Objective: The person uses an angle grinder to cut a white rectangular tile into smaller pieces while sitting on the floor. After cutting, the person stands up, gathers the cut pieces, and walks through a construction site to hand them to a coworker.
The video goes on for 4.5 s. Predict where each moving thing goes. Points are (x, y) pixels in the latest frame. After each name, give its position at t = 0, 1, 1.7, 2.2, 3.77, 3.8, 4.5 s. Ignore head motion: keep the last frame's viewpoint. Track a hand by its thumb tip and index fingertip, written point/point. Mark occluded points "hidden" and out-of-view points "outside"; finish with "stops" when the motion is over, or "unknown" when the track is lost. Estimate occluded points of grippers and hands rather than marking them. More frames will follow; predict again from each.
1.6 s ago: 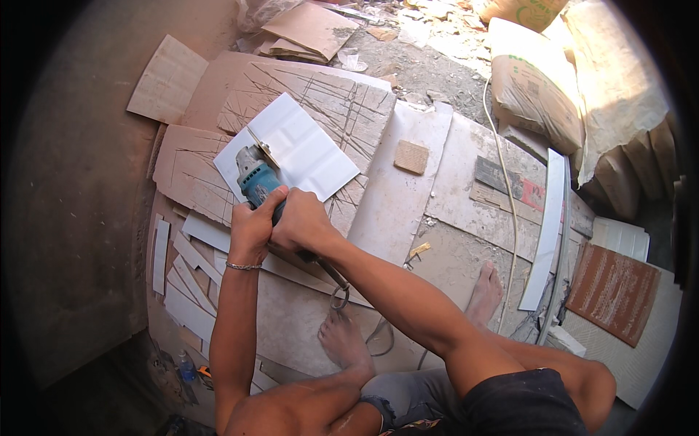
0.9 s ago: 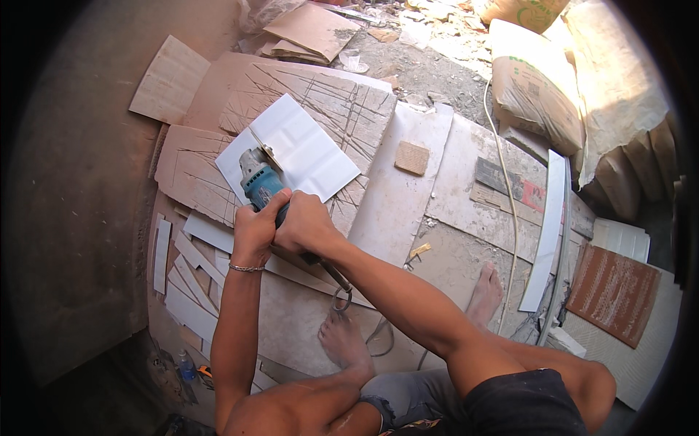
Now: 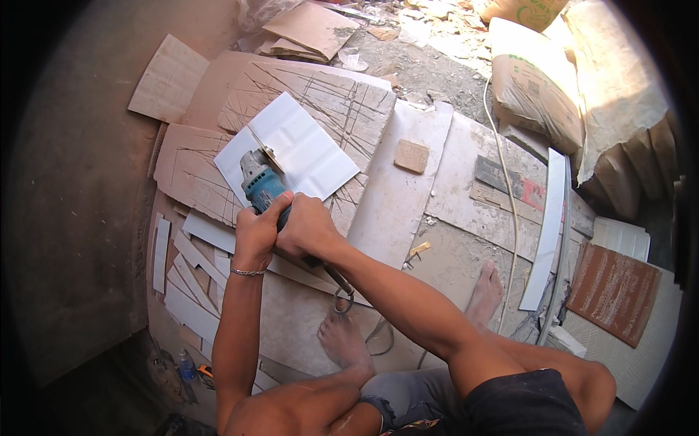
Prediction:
teal angle grinder: (268, 193) (270, 196) (271, 198) (275, 202) (276, 210) stops
right hand: (284, 231)/(299, 215) (287, 235)/(302, 220) (290, 240)/(303, 222) (294, 244)/(307, 225) (296, 254)/(309, 233) stops

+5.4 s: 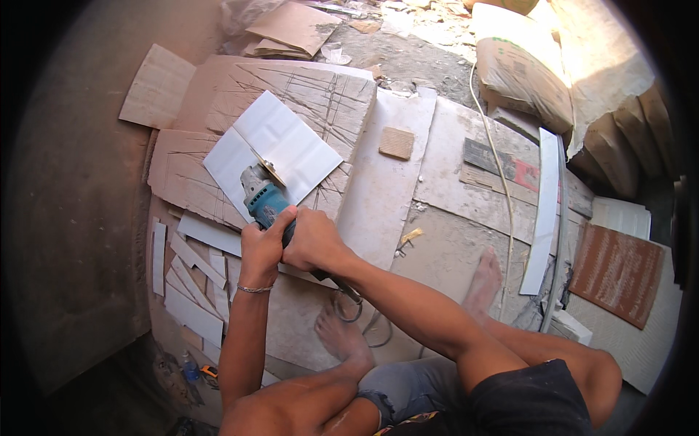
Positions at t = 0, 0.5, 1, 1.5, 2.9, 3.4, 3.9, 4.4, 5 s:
teal angle grinder: (269, 206) (271, 208) (273, 210) (275, 212) (280, 219) (284, 224) (290, 230) (293, 235) (294, 235)
left hand: (291, 209)/(289, 222) (294, 210)/(292, 223) (296, 212)/(294, 224) (296, 215)/(295, 225) (303, 223)/(301, 234) (306, 227)/(305, 239) (312, 233)/(311, 244) (316, 239)/(315, 248) (316, 239)/(316, 249)
right hand: (291, 248)/(302, 229) (293, 250)/(303, 231) (294, 252)/(305, 231) (296, 254)/(306, 233) (303, 260)/(311, 239) (306, 269)/(316, 243) (312, 275)/(320, 249) (317, 281)/(326, 254) (319, 282)/(327, 255)

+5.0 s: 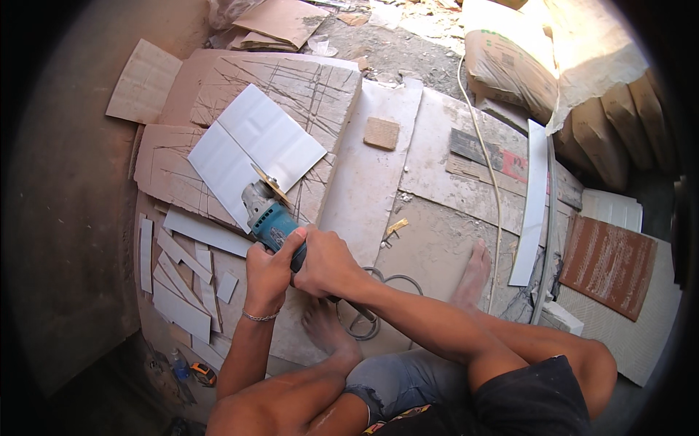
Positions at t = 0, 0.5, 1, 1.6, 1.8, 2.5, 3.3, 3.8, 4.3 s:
teal angle grinder: (277, 227) (277, 226) (277, 227) (276, 226) (277, 228) (292, 191) (352, 142) (399, 132) (440, 137)
left hand: (300, 230)/(300, 240) (300, 230)/(300, 241) (300, 229)/(299, 242) (301, 229)/(300, 242) (302, 230)/(301, 242) (306, 268)/(321, 236) (381, 230)/(362, 207) (382, 233)/(354, 203) (263, 143)/(225, 119)
right hand: (303, 274)/(312, 247) (303, 267)/(312, 246) (301, 267)/(310, 245) (300, 266)/(311, 246) (302, 273)/(311, 247) (296, 246)/(312, 216) (320, 199)/(334, 174) (356, 166)/(375, 152) (405, 167)/(419, 159)

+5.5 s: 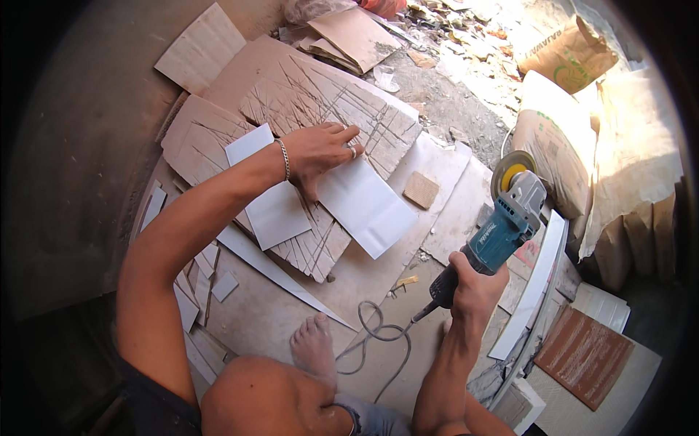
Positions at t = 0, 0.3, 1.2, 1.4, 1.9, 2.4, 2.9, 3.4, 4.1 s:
teal angle grinder: (497, 238) (511, 240) (474, 224) (469, 227) (468, 226) (476, 219) (397, 269) (369, 282) (364, 286)
white rectangular tile piece: (363, 201) (356, 184) (302, 128) (302, 126) (299, 121) (310, 131) (305, 219) (331, 188) (328, 193)
left hand: (313, 191)/(353, 147) (309, 196)/(310, 143) (285, 122)/(286, 136) (282, 121)/(282, 135) (281, 115)/(279, 129) (286, 145)/(287, 164) (307, 220)/(310, 235) (313, 228)/(321, 230) (317, 230)/(324, 230)
right hand: (457, 251)/(471, 248) (471, 252)/(485, 248) (433, 249)/(448, 242) (429, 250)/(445, 244) (429, 252)/(444, 245) (435, 257)/(452, 246) (398, 327)/(404, 294) (378, 337)/(385, 298) (372, 339)/(381, 302)

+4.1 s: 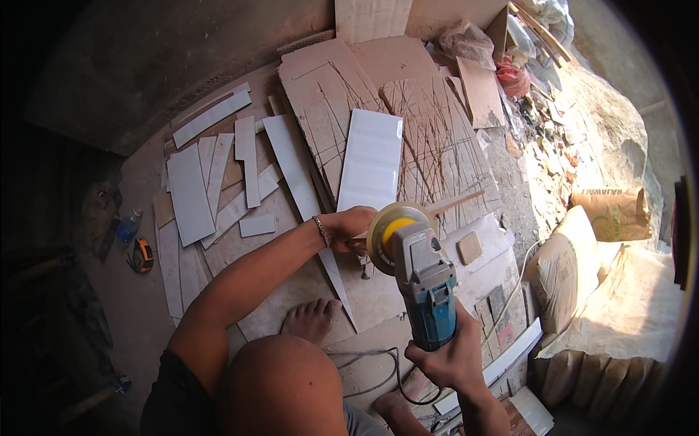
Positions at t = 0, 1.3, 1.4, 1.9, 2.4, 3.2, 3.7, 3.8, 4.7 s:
teal angle grinder: (427, 298) (437, 292) (439, 292) (448, 288) (457, 283) (466, 278) (471, 276) (473, 276) (483, 271)
white rectangular tile piece: (428, 209) (432, 209) (432, 209) (401, 224) (409, 220) (416, 218) stops
left hand: (384, 229)/(389, 232) (388, 221)/(382, 236) (388, 221)/(381, 236) (389, 216)/(381, 237) stops
right hand: (413, 343)/(430, 316) (420, 337)/(436, 313) (421, 336)/(437, 313) (428, 333)/(444, 313) (437, 327)/(451, 309) (444, 321)/(457, 304) (449, 317)/(462, 301) (451, 316)/(463, 301) (460, 308)/(473, 296)

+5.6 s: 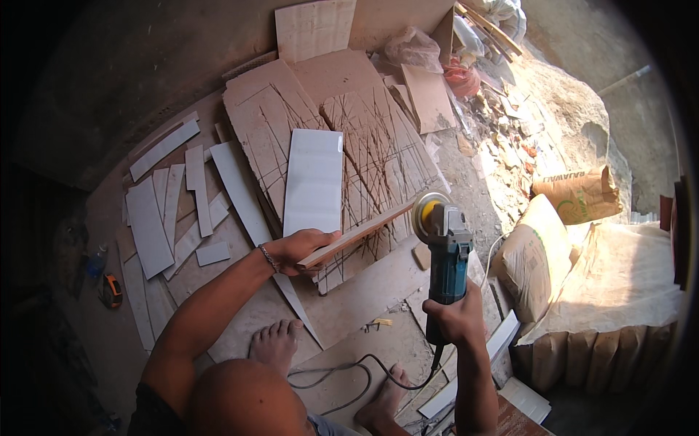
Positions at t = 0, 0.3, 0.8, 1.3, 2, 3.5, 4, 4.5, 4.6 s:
teal angle grinder: (448, 265) (452, 257) (458, 252) (476, 252) (416, 295) (386, 306) (387, 306) (389, 303) (394, 298)
white rectangular tile piece: (367, 228) (368, 224) (368, 225) (365, 228) (362, 219) (373, 210) stops
left hand: (338, 230)/(325, 254) (336, 229)/(327, 251) (338, 227)/(324, 251) (336, 231)/(336, 257) (336, 219)/(336, 243) (336, 217)/(337, 242) (334, 232)/(337, 243) (334, 222)/(336, 243) (334, 216)/(336, 243)
right hand: (427, 301)/(441, 290) (432, 295)/(445, 286) (438, 288)/(451, 278) (454, 288)/(466, 279) (398, 344)/(407, 322) (375, 354)/(386, 324) (375, 352)/(387, 321) (378, 351)/(389, 323) (382, 346)/(392, 321)

